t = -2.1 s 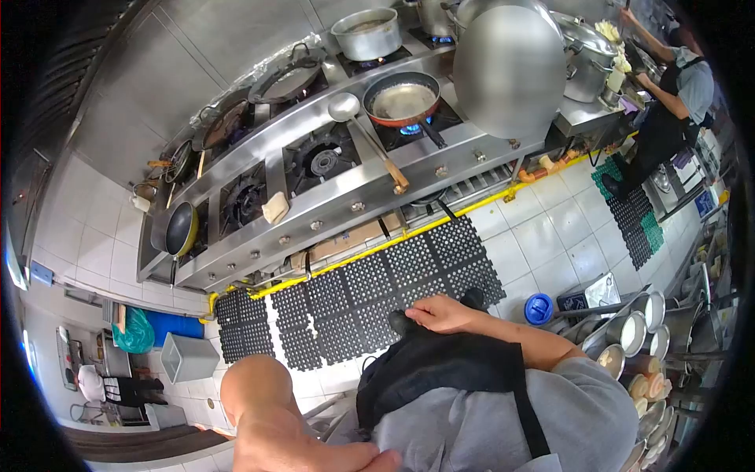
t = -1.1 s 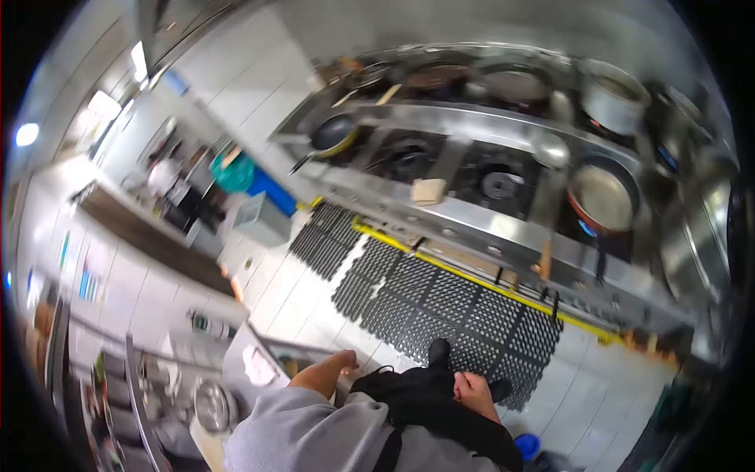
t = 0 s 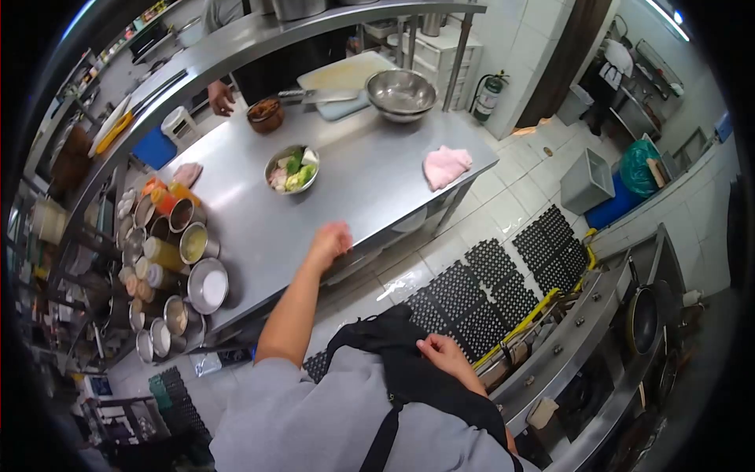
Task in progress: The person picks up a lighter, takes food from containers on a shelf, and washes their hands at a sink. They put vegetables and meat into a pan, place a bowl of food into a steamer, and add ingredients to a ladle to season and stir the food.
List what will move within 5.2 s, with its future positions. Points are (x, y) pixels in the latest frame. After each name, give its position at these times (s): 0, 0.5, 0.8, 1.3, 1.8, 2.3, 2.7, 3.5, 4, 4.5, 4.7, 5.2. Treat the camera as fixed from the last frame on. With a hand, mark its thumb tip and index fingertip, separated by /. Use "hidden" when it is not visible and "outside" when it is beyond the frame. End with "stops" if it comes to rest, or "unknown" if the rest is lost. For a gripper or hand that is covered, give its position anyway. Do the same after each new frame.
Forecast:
small steel ingredient bowl: (291, 170) (299, 168) (358, 165) (507, 410) outside outside outside outside outside outside outside outside
dark green broccoli florets: (294, 163) (356, 247) (413, 319) (503, 424) outside outside outside outside outside outside stops
white tofu triangle: (309, 157) (362, 241) (408, 313) (485, 423) outside hidden hidden outside outside outside outside outside
light green broccoli florets: (300, 178) (363, 252) (415, 310) (499, 397) outside outside outside outside outside outside outside outside
raw pink meat slices: (278, 177) (353, 253) (421, 318) (529, 410) outside outside outside outside outside outside outside outside
left hand: (341, 222)/(347, 227) (295, 182)/(312, 180) (346, 184)/(355, 187) (500, 387)/(507, 389) outside outside outside outside outside outside outside outside
right hand: (420, 342)/(425, 354) (438, 326)/(440, 334) (456, 322)/(453, 332) (467, 448)/(457, 447) outside outside outside outside outside outside outside outside

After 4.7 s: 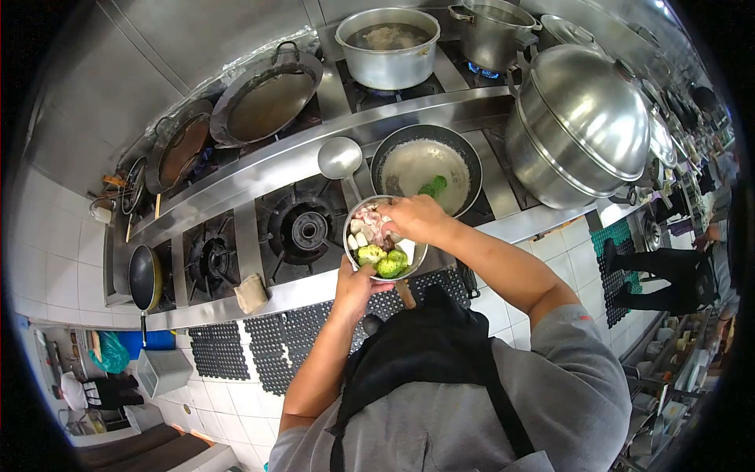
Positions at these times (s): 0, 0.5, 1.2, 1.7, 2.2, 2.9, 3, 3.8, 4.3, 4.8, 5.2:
small steel ingredient bowl: (385, 238) (366, 247) (358, 247) (359, 255) (358, 258) (357, 260) (358, 259) (352, 262) (363, 251) (374, 246) (361, 252)
white tofu triangle: (389, 212) (432, 185) (416, 192) stops
white tofu triangle: (406, 249) (389, 250) (384, 257) (383, 261) (366, 243) (374, 247) (373, 250) (393, 193) (398, 186) stops
light green broccoli florets: (382, 260) (365, 267) (359, 269) (359, 277) (361, 281) (361, 283) (360, 281) (354, 286) (358, 279) (367, 272) (400, 198)
small white food chunks: (356, 236) (338, 247) (332, 247) (332, 262) (335, 263) (331, 267) (332, 266) (323, 270) (337, 255) (344, 249) (332, 259)
raw pink meat slices: (372, 222) (354, 235) (349, 233) (347, 243) (348, 246) (346, 249) (345, 248) (341, 252) (350, 237) (362, 231) (346, 241)
left hand: (373, 266)/(368, 251) (354, 277)/(351, 259) (349, 278)/(343, 261) (350, 286)/(346, 270) (356, 288)/(339, 269) (353, 291)/(344, 273) (353, 291)/(344, 272) (343, 298)/(338, 280) (355, 285)/(345, 265) (362, 281)/(357, 262) (349, 286)/(346, 268)
right hand: (390, 228)/(387, 215) (434, 188)/(433, 178) (396, 258)/(380, 241) (394, 258)/(384, 249) (375, 260)/(364, 229) (387, 250)/(377, 241) (384, 252)/(378, 244) (404, 204)/(398, 198) (370, 297)/(349, 262) (379, 288)/(360, 262) (405, 211)/(395, 189)

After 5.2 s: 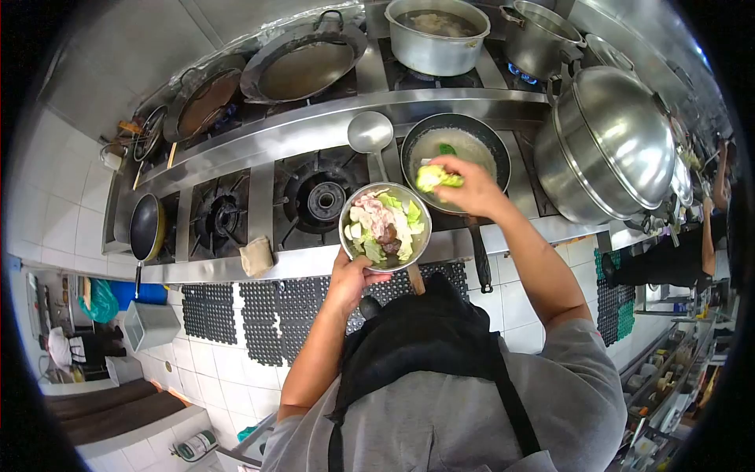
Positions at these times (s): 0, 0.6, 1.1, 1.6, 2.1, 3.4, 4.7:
small steel ingredient bowl: (385, 227) (397, 224) (399, 228) (400, 234) (400, 236) (390, 228) (415, 226)
light green broccoli florets: (436, 178) (458, 184) stops
small white food chunks: (354, 230) (369, 227) (371, 234) (372, 237) (374, 241) hidden hidden
raw pink meat slices: (372, 214) (378, 209) (384, 205) (383, 209) (382, 211) (389, 211) (419, 207)
left hand: (368, 260)/(366, 241) (386, 252)/(375, 232) (386, 250)/(382, 236) (387, 262)/(381, 242) (385, 269)/(378, 247) (378, 263)/(369, 242) (398, 258)/(387, 238)
right hand: (439, 192)/(432, 168) (379, 240)/(372, 206) (373, 242)/(367, 218) (373, 247)/(367, 232) (371, 251)/(366, 236) (396, 218)/(385, 204) (420, 220)/(409, 204)

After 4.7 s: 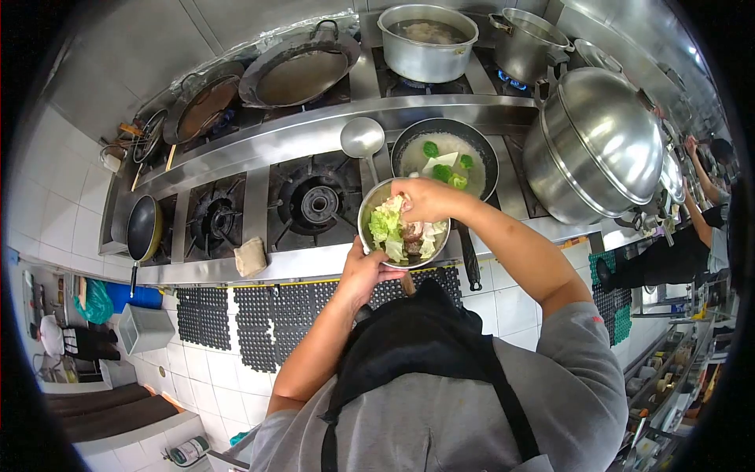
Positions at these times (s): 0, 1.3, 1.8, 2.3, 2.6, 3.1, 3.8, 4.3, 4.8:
small steel ingredient bowl: (403, 223) (330, 306) (306, 297) (283, 315) (211, 370) outside hidden hidden hidden
raw pink meat slices: (407, 205) (419, 153) (426, 153) (390, 169) hidden hidden hidden hidden hidden
left hand: (386, 253)/(376, 236) (334, 340)/(325, 328) (307, 331)/(299, 317) (286, 347)/(284, 336) (222, 396)/(217, 383) outside (134, 386)/(138, 387) (92, 316)/(94, 314) (74, 253)/(76, 250)
right hand: (408, 216)/(397, 201) (422, 141)/(424, 134) (447, 126)/(453, 122) (406, 117)/(402, 110) (243, 241)/(240, 241) (175, 424)/(182, 429) (97, 303)/(98, 308) (81, 251)/(82, 252) (91, 184)/(92, 183)

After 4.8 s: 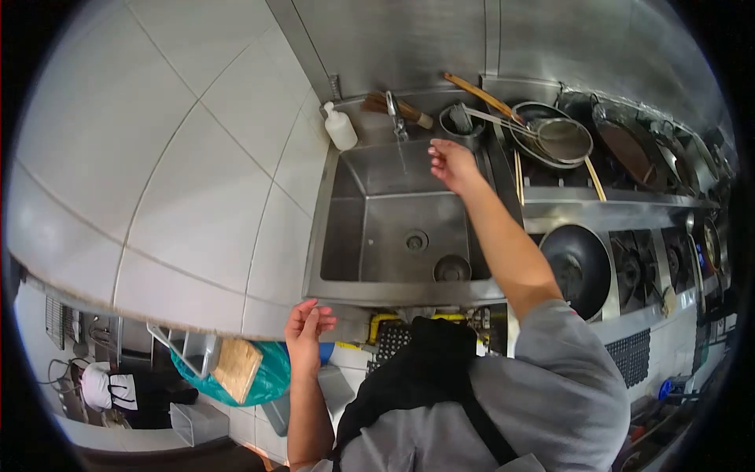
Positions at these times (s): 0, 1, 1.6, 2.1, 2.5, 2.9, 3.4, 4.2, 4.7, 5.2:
left hand: (315, 310)/(317, 301) (390, 135)/(392, 136) (391, 125)/(402, 129) (398, 124)/(399, 128) (404, 126)/(403, 131) (368, 178)/(364, 174) (302, 393)/(296, 387) (315, 415)/(319, 407) (391, 386)/(391, 387) (555, 420)/(553, 421)
right hand: (436, 143)/(431, 142) (392, 127)/(390, 132) (395, 126)/(387, 136) (398, 139)/(396, 135) (401, 147)/(398, 134) (403, 138)/(395, 123) (400, 142)/(395, 128) (477, 260)/(483, 248) outside outside

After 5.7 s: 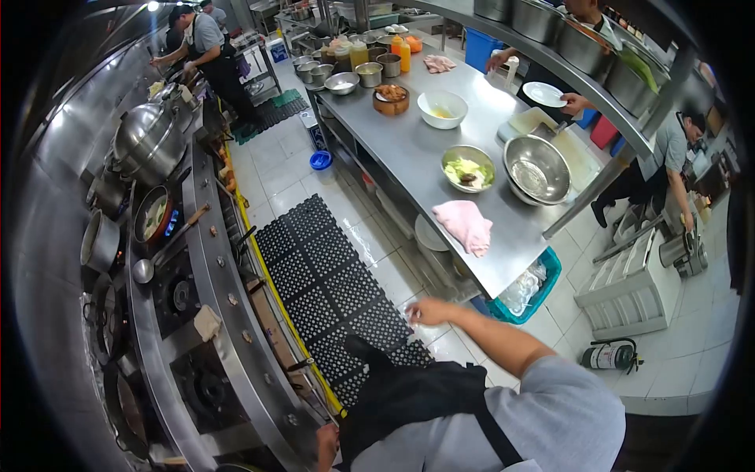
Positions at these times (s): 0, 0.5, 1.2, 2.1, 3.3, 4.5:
bamboo basket with dish of food: (390, 99) (390, 99) (390, 99) (380, 113) (279, 96) (183, 81)
domed steel steamer lid: (140, 137) (140, 137) (140, 137) (140, 137) (143, 123) (120, 139)
left hand: (332, 420)/(335, 424) (271, 329)/(274, 331) (257, 272)/(259, 278) (252, 192)/(254, 195) (131, 102)/(125, 108) (100, 119)/(98, 128)
right hand: (409, 319)/(409, 310) (361, 133)/(361, 110) (368, 110)/(377, 90) (387, 105)/(391, 111) (278, 80)/(280, 81) (177, 67)/(178, 68)

